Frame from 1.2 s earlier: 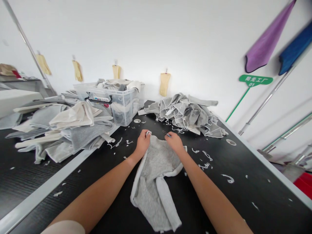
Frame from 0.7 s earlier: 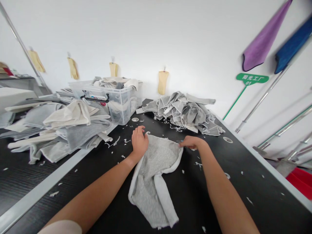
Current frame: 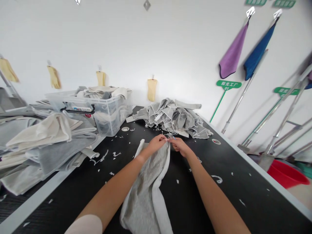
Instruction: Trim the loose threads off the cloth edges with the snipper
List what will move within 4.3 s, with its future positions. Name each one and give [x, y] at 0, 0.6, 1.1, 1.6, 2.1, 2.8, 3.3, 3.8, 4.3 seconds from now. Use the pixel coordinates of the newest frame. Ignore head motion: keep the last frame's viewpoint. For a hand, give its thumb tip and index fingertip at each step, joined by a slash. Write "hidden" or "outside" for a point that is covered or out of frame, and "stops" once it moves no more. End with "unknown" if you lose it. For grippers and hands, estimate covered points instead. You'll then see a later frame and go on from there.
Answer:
grey cloth with white edging: [148, 187] [148, 191] [148, 191] [148, 192] [147, 192] [148, 193] stops
right hand: [168, 140]/[173, 142] [167, 141]/[169, 143] [168, 142]/[168, 144] [167, 142]/[170, 146] [168, 142]/[169, 144] stops

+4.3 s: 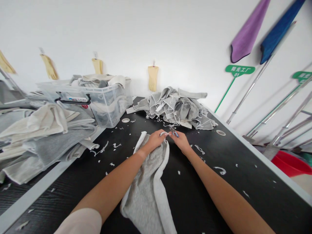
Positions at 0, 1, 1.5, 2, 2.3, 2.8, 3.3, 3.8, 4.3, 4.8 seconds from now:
blue thread snipper: [175, 133] [175, 133] [169, 131] [168, 133] [168, 134] hidden hidden hidden hidden hidden

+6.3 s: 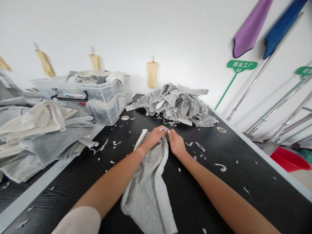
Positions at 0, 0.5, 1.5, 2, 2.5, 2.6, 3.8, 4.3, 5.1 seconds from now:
grey cloth with white edging: [148, 183] [148, 183] [148, 182] [149, 181] [148, 180] [148, 179] [151, 181] [151, 144] [150, 138]
blue thread snipper: hidden hidden [171, 130] [174, 130] [177, 130] [179, 131] [178, 130] [178, 130] [173, 131]
left hand: [166, 129]/[167, 133] [167, 129]/[167, 133] [169, 129]/[168, 134] [168, 129]/[169, 131] [166, 130]/[166, 129] [163, 133]/[162, 132] [158, 176]/[172, 167] [149, 135]/[150, 133] [162, 128]/[166, 128]

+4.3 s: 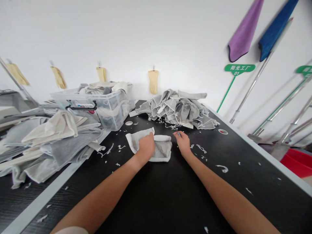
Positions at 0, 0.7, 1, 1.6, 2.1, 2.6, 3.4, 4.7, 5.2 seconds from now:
blue thread snipper: [179, 133] [174, 135] [175, 134] [175, 134] [175, 133] [176, 133] [175, 136] [172, 134] [175, 135]
left hand: [152, 139]/[152, 136] [164, 132]/[167, 131] [161, 132]/[164, 129] [162, 132]/[164, 132] [167, 135]/[168, 134] [165, 132]/[166, 134] [167, 135]/[168, 135] stops
right hand: [176, 133]/[175, 135] [171, 137]/[171, 133] [171, 135]/[171, 136] [171, 137]/[171, 132] [173, 133]/[173, 137] [173, 133]/[173, 136] [171, 135]/[170, 137] stops

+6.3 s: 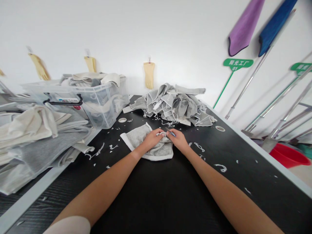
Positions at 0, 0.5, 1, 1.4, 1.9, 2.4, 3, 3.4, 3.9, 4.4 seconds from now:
left hand: [164, 134]/[165, 134] [164, 133]/[164, 135] [163, 131]/[163, 135] [163, 130]/[163, 134] [162, 131]/[163, 134] [163, 132]/[165, 134] [164, 133]/[164, 135] [164, 133]/[165, 136] [163, 131]/[164, 134] [157, 126]/[159, 128]

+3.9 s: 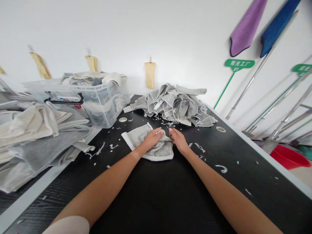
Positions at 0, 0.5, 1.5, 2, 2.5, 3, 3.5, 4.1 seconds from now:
grey cloth with white edging: [150, 144] [150, 143] [138, 122] [141, 106] [157, 153] [156, 163] stops
blue thread snipper: [166, 133] [166, 132] [168, 132] [254, 92] [185, 121] [173, 130] [172, 132] [172, 133]
left hand: [164, 132]/[165, 134] [158, 126]/[160, 128] [127, 78]/[131, 79] [67, 28]/[91, 31] [139, 119]/[140, 118] [167, 134]/[167, 132] [165, 134]/[166, 135] [164, 135]/[165, 134]

